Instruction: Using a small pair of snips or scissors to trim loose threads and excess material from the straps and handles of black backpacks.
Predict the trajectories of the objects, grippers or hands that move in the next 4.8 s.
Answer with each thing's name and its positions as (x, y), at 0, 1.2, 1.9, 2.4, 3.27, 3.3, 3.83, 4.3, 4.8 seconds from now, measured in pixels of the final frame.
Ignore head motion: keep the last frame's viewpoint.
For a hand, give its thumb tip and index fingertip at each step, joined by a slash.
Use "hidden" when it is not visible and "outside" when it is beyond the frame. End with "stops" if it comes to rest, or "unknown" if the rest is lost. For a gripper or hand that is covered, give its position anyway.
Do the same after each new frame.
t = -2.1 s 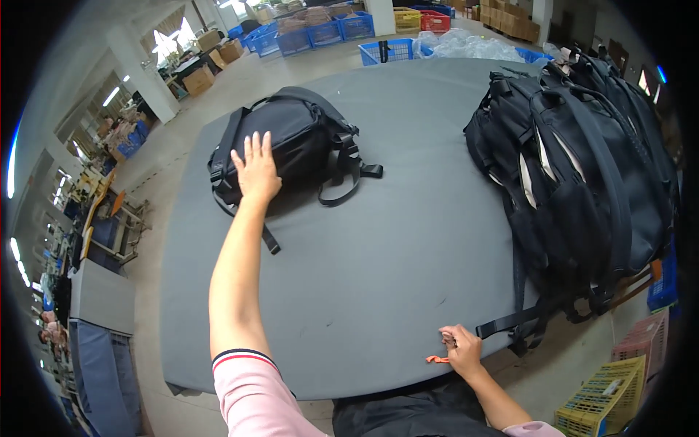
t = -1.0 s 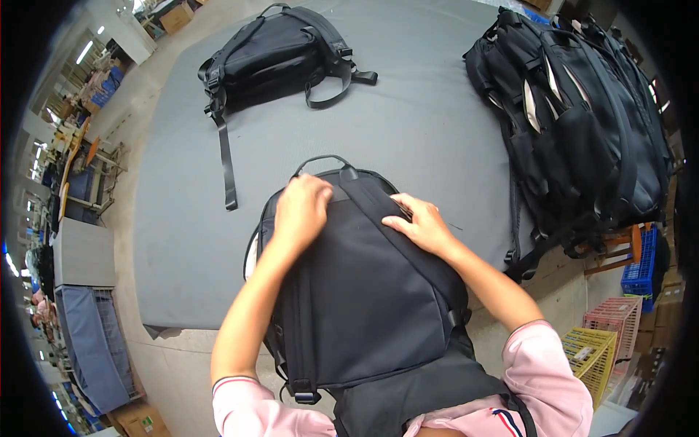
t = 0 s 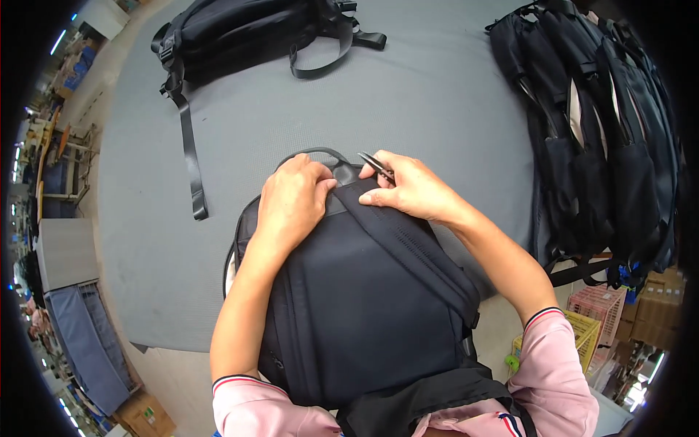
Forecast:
thread snips with orange cord: (378, 167) (346, 154) (372, 159) (373, 162) (369, 155) (371, 158) (357, 151) (350, 153) (355, 171)
left hand: (323, 181)/(322, 173) (331, 164)/(339, 153) (330, 156)/(341, 153) (328, 156)/(339, 155) (329, 155)/(328, 173) (330, 155)/(330, 174) (333, 151)/(335, 154) (333, 152)/(334, 153) (334, 154)/(328, 149)
right hand: (363, 201)/(372, 180) (354, 166)/(359, 160) (376, 166)/(374, 151) (377, 165)/(369, 157) (353, 176)/(347, 173) (354, 178)/(348, 175) (344, 163)/(347, 158) (336, 160)/(341, 157) (363, 177)/(359, 162)

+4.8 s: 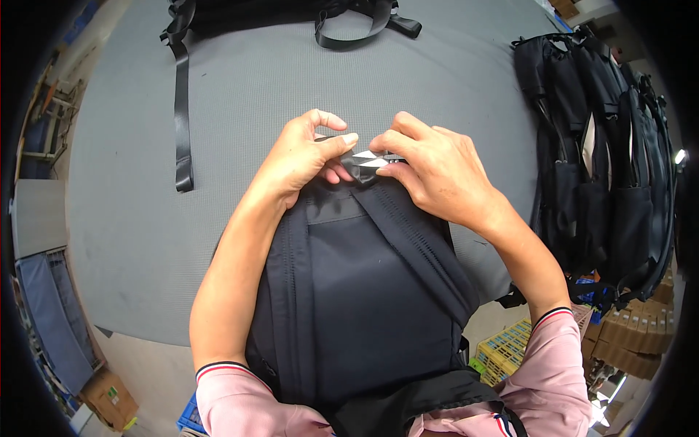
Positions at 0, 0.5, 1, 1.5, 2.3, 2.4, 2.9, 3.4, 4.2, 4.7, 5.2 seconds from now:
black backpack: (358, 286) (357, 286) (357, 286) (352, 286) (343, 286) (343, 285) (343, 287) (345, 284) (341, 287) (348, 281) (346, 287)
thread snips with orange cord: (380, 160) (379, 161) (381, 163) (390, 161) (402, 122) (379, 121) (317, 127) (328, 143) (324, 135) (426, 181) (429, 210)
right hand: (387, 168)/(386, 151) (390, 171)/(386, 159) (393, 162)/(390, 157) (387, 170)/(381, 154) (383, 136)/(385, 113) (358, 133)/(353, 108) (323, 133)/(318, 128) (337, 152)/(329, 131) (331, 146)/(324, 135) (400, 184)/(419, 166) (407, 215)/(410, 184)

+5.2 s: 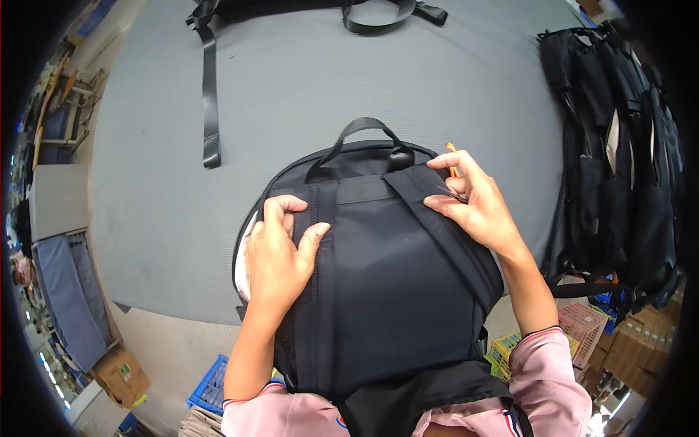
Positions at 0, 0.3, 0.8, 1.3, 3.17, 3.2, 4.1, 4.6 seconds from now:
black backpack: (369, 268) (371, 265) (375, 265) (379, 293) (380, 290) (379, 290) (375, 277) (380, 300)
thread snips with orange cord: (454, 194) (447, 193) (441, 217) (451, 266) (434, 198) (435, 199) (473, 241) (465, 230)
left hand: (323, 230)/(298, 210) (337, 211)/(369, 166) (382, 198)/(383, 146) (383, 225)/(394, 197) (415, 238)/(395, 195) (415, 238)/(395, 194) (220, 160)/(223, 143) (243, 382)/(238, 297)
right hand: (433, 198)/(437, 167) (420, 201)/(429, 168) (421, 216)/(433, 180) (430, 259)/(445, 226) (441, 214)/(440, 202) (443, 213)/(441, 201) (454, 252)/(461, 225) (574, 298)/(570, 235)

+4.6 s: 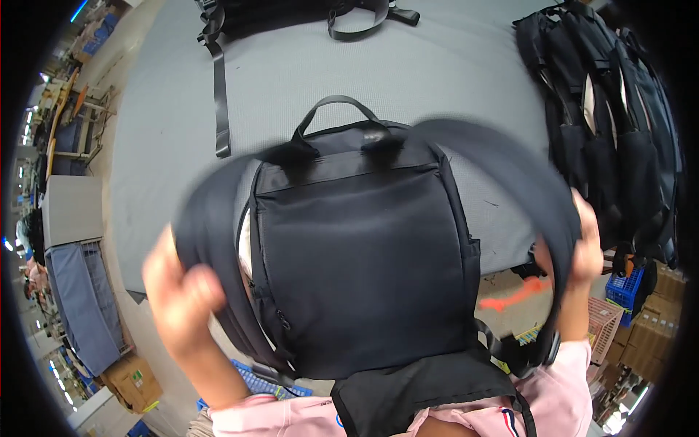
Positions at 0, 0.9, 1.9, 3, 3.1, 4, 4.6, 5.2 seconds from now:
black backpack: (360, 251) (350, 234) (358, 272) (365, 271) stops
thread snips with orange cord: (445, 193) (420, 168) (331, 201) (379, 273) (376, 273) (374, 268) (374, 271) (371, 285)
left hand: (218, 288)/(230, 231) (254, 129)/(268, 129) (350, 291)/(315, 289) (351, 302)/(344, 274) (352, 302)/(345, 276) (359, 291)/(345, 259) (353, 294)/(344, 269) (359, 310)/(360, 277)
right hand: (562, 243)/(549, 183) (426, 169)/(407, 142) (311, 226)/(302, 224) (384, 281)/(386, 262) (383, 280)/(383, 262) (385, 275)/(383, 259) (383, 279)/(385, 263) (380, 290)/(378, 274)

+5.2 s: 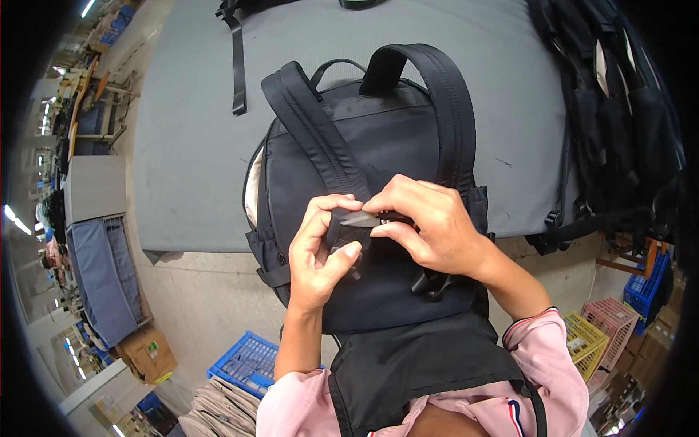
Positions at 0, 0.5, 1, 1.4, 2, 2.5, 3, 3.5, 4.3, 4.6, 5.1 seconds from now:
thread snips with orange cord: (367, 220) (375, 222) (372, 229) (383, 225) (384, 224) (391, 224) (389, 219) (390, 225) (383, 225) (385, 225) (372, 200)
left hand: (355, 248)/(358, 215) (349, 246)/(348, 212) (359, 255)/(362, 223) (357, 244)/(353, 209) (363, 243)/(356, 208) (366, 243)/(357, 213) (372, 246)/(362, 222) (369, 244)/(359, 220) (371, 250)/(364, 220) (370, 250)/(363, 223) (347, 244)/(352, 232)
right hand: (377, 227)/(374, 206) (393, 235)/(390, 214) (384, 239)/(382, 219) (396, 237)/(393, 215) (397, 232)/(398, 213) (400, 233)/(403, 214) (391, 230)/(396, 210) (397, 236)/(400, 217) (394, 236)/(397, 217) (393, 235)/(396, 214) (361, 220)/(356, 185)

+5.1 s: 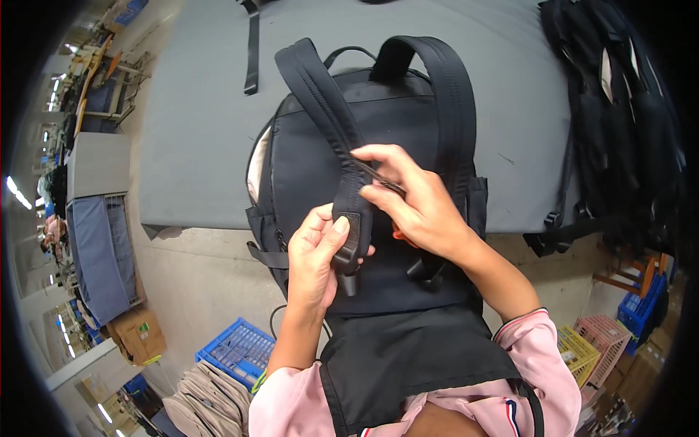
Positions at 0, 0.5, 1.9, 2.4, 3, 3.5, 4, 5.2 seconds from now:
thread snips with orange cord: (378, 177) (371, 184) (369, 225) (382, 227) (375, 227) (376, 228) (379, 227) (358, 165)
left hand: (349, 219)/(354, 209) (362, 228)/(344, 203) (352, 238)/(331, 185) (348, 238)/(328, 184) (352, 241)/(333, 187) (355, 239)/(336, 186) (356, 239)/(336, 185) (366, 254)/(358, 236)
right hand: (365, 195)/(363, 162) (354, 201)/(351, 172) (399, 232)/(383, 212) (394, 238)/(393, 214) (395, 235)/(389, 219) (392, 235)/(388, 219) (396, 236)/(390, 218) (338, 180)/(331, 164)

